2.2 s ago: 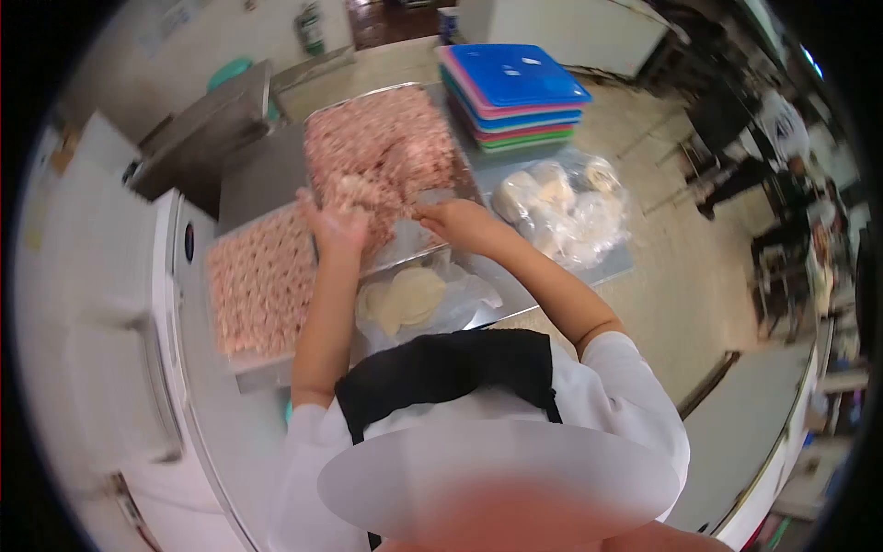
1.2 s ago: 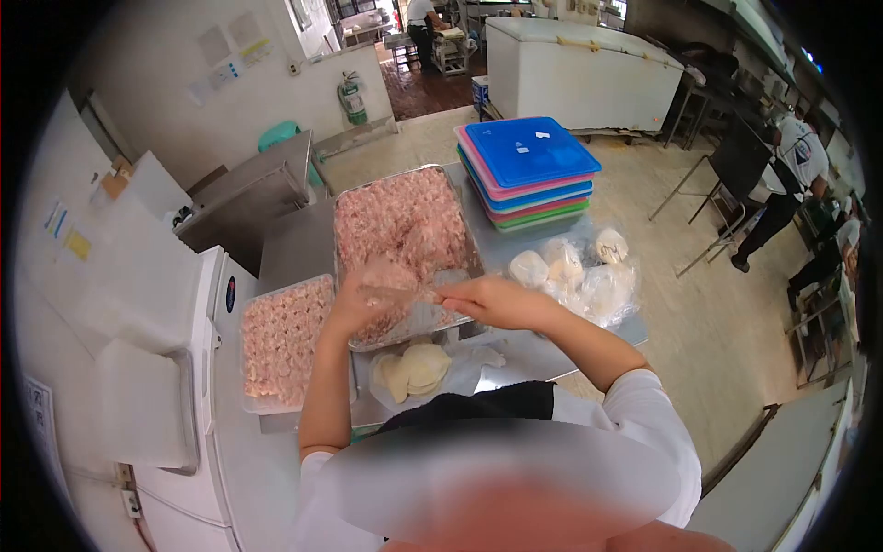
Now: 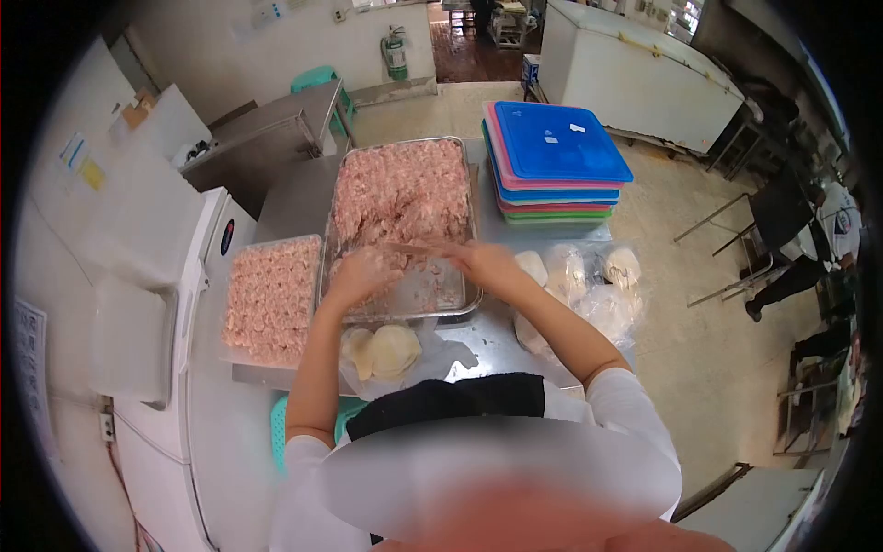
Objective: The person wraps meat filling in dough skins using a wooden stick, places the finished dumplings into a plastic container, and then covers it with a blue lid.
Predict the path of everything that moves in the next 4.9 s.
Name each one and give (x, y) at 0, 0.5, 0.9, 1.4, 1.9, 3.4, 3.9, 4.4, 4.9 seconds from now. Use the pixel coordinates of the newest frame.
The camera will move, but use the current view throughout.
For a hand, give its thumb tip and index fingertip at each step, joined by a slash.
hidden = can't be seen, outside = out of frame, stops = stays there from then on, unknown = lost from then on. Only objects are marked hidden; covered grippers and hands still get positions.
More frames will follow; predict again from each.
wooden stick: (425, 250) (404, 282) (318, 310) (355, 336) (352, 335) hidden hidden (402, 310) (361, 288)
dough skin dumpling: (379, 262) (362, 275) (304, 305) (220, 331) (232, 332) hidden hidden hidden hidden
dough skin dumpling: hidden hidden hidden hidden (347, 375) (345, 332) (328, 309) (281, 299) (290, 278)
left hand: (398, 278)/(384, 261) (382, 293)/(378, 272) (319, 323)/(314, 294) (229, 342)/(218, 319) (247, 348)/(239, 320) (323, 324)/(330, 318) (309, 300)/(318, 294) (277, 291)/(282, 287) (282, 269)/(293, 259)
right hand: (459, 268)/(459, 259) (444, 297)/(441, 276) (357, 335)/(358, 311) (365, 359)/(370, 343) (360, 358)/(366, 343) (451, 259)/(457, 258) (449, 284)/(461, 281) (419, 312)/(425, 313) (363, 290)/(376, 306)

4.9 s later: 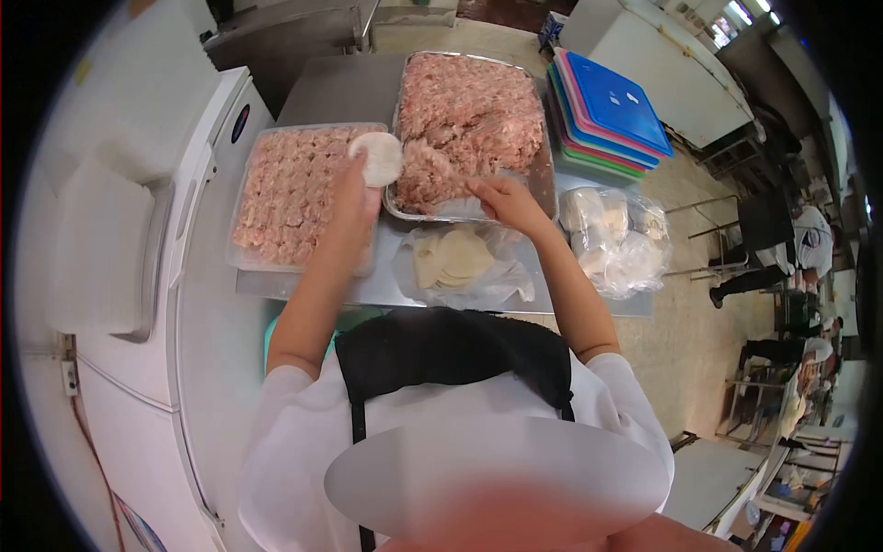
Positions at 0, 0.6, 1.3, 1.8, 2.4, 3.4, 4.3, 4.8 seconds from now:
wooden stick: (462, 184) (513, 170) (558, 166) (533, 167) (535, 155) (485, 209) (499, 249) (534, 189)
dough skin dumpling: (375, 159) (469, 145) (518, 146) (494, 155) (493, 156) (435, 196) (244, 242) hidden
left hand: (360, 147)/(371, 140) (418, 115)/(463, 121) (526, 163)/(525, 112) (508, 175)/(493, 150) (504, 173)/(493, 148) (457, 221)/(446, 190) (255, 257)/(246, 220) (253, 248)/(250, 227)
right hand: (470, 186)/(472, 206) (531, 195)/(529, 178) (585, 184)/(571, 171) (564, 182)/(555, 167) (569, 173)/(563, 159) (528, 230)/(519, 205) (516, 297)/(514, 282) (554, 199)/(562, 199)

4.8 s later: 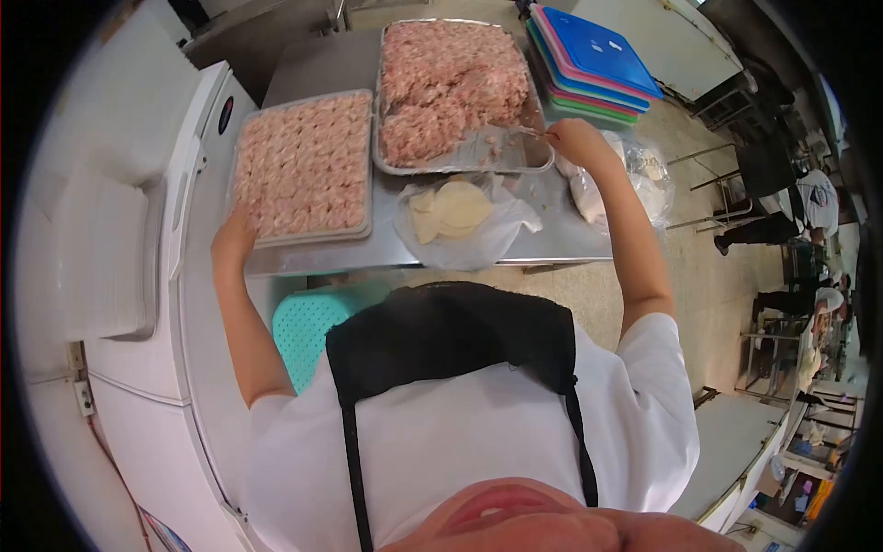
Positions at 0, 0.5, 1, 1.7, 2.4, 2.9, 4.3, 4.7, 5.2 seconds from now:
wooden stick: (524, 131) hidden hidden hidden (442, 158) (478, 125) (511, 103) (527, 103) (516, 96)
dough skin dumpling: (462, 207) (462, 207) (463, 205) (448, 178) (378, 161) (421, 124) (457, 111) (452, 95) (447, 106)
left hand: (248, 223)/(243, 204) (467, 203)/(465, 192) (468, 201)/(461, 196) (445, 156)/(451, 152) (363, 148)/(372, 140) (379, 104)/(411, 97) (491, 122)/(480, 104) (486, 110)/(458, 75) (470, 117)/(455, 104)
right hand: (546, 138)/(555, 139) (525, 154)/(527, 156) (522, 149)/(522, 149) (498, 157)/(502, 155) (454, 152)/(459, 162) (510, 133)/(505, 125) (544, 109)/(531, 96) (548, 109)/(540, 102) (551, 111)/(542, 96)

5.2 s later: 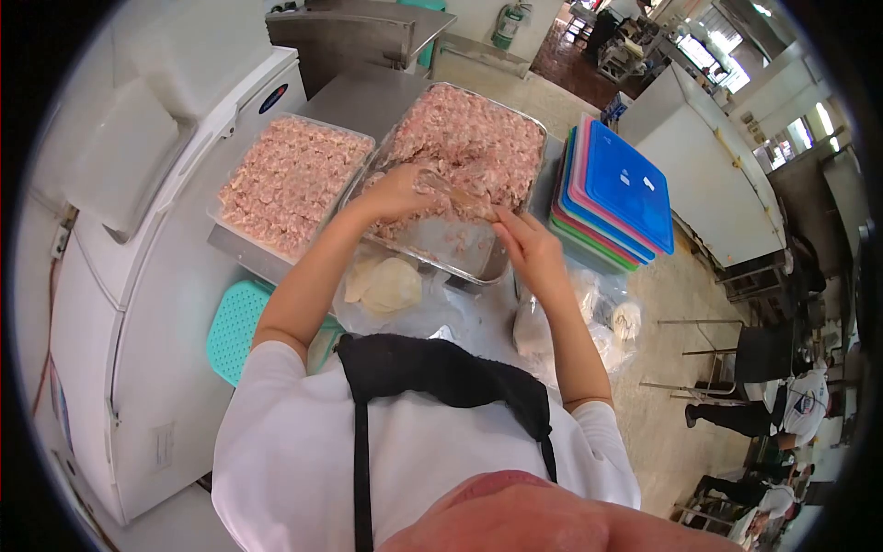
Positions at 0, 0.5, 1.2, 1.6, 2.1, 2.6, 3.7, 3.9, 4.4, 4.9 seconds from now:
wooden stick: (469, 201) (462, 228) (420, 225) (438, 212) (446, 207) (438, 198) (446, 252) (460, 241) (448, 242) (456, 244)
dough skin dumpling: (429, 185) (373, 166) (328, 168) (383, 192) (408, 192) (361, 201) (223, 192) hidden hidden hidden
left hand: (434, 206)/(429, 186) (396, 190)/(398, 162) (339, 187)/(339, 162) (386, 221)/(399, 195) (415, 224)/(423, 189) (378, 230)/(385, 191) (223, 206)/(230, 173) (217, 195)/(221, 170) (239, 193)/(242, 169) (374, 236)/(382, 218)
right hand: (500, 229)/(499, 210) (468, 237)/(478, 241) (418, 231)/(421, 244) (450, 235)/(454, 219) (474, 233)/(477, 217) (457, 231)/(459, 214) (411, 288)/(418, 276) (429, 274)/(435, 263) (478, 249)/(480, 239) (673, 240)/(690, 236)

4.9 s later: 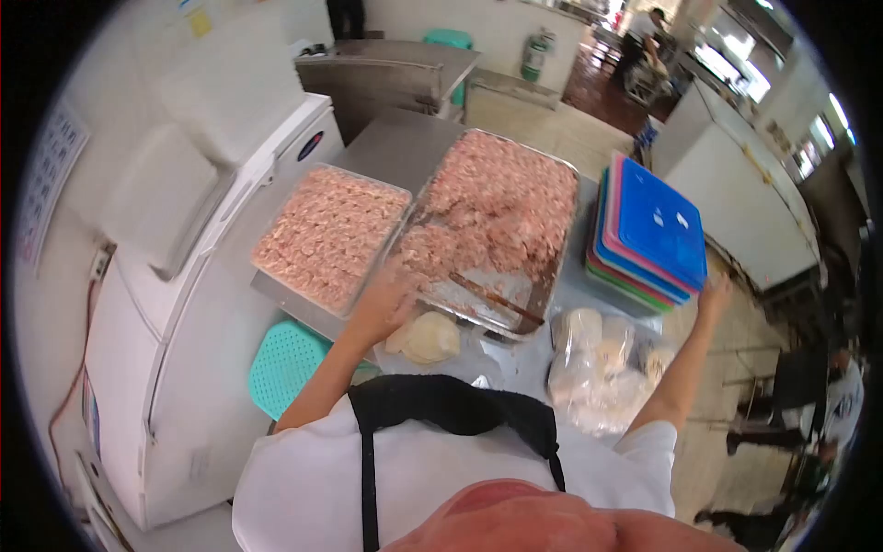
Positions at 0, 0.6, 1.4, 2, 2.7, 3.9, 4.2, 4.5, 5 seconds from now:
blue plastic lid: (661, 222) (662, 221) (351, 227) (333, 224) (331, 229) (359, 244) stops
left hand: (412, 295)/(419, 278) (407, 290)/(414, 270) (260, 213)/(270, 205) (274, 207)/(279, 202) (275, 206)/(277, 194) (346, 148)/(340, 167) (347, 157)/(342, 166) (346, 162)/(341, 165) (347, 153)/(342, 145)
right hand: (707, 278)/(724, 272) (712, 275)/(708, 277) (389, 300)/(395, 286) (341, 278)/(351, 285) (348, 278)/(371, 289) (382, 170)/(398, 185) (383, 170)/(396, 185) (388, 176)/(404, 190) (347, 163)/(360, 176)

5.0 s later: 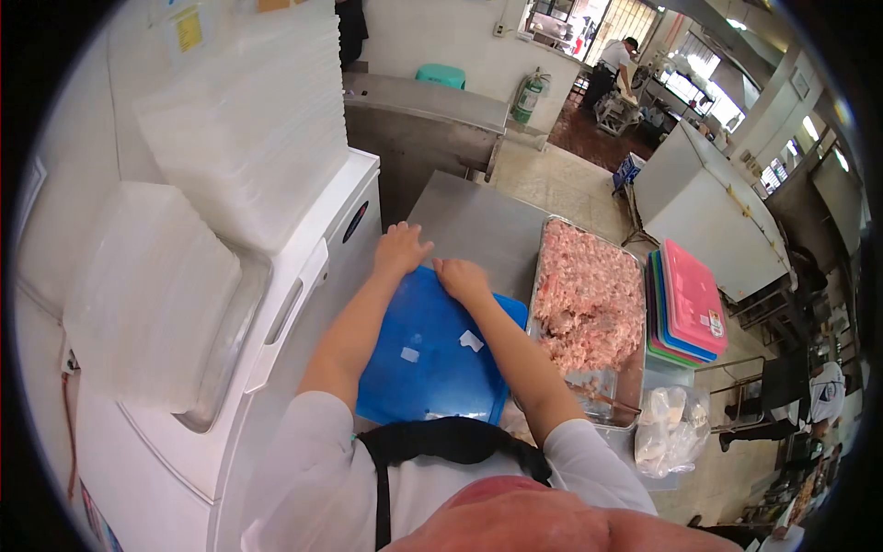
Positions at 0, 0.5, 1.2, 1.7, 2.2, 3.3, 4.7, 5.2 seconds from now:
blue plastic lid: (436, 352) (438, 351) (436, 351) (435, 353) (436, 352) (437, 360) (438, 361) (451, 367)
left hand: (428, 245)/(415, 231) (414, 238)/(403, 227) (417, 249)/(404, 228) (462, 258)/(442, 232) (413, 240)/(406, 231) (339, 338)/(331, 314) (334, 339)/(332, 315) (363, 356)/(355, 329)
right hand: (435, 262)/(446, 274) (466, 272)/(476, 284) (481, 278)/(490, 287) (460, 272)/(470, 285) (481, 275)/(489, 288) (451, 365)/(460, 342) (432, 457)/(431, 409) (518, 438)/(530, 406)

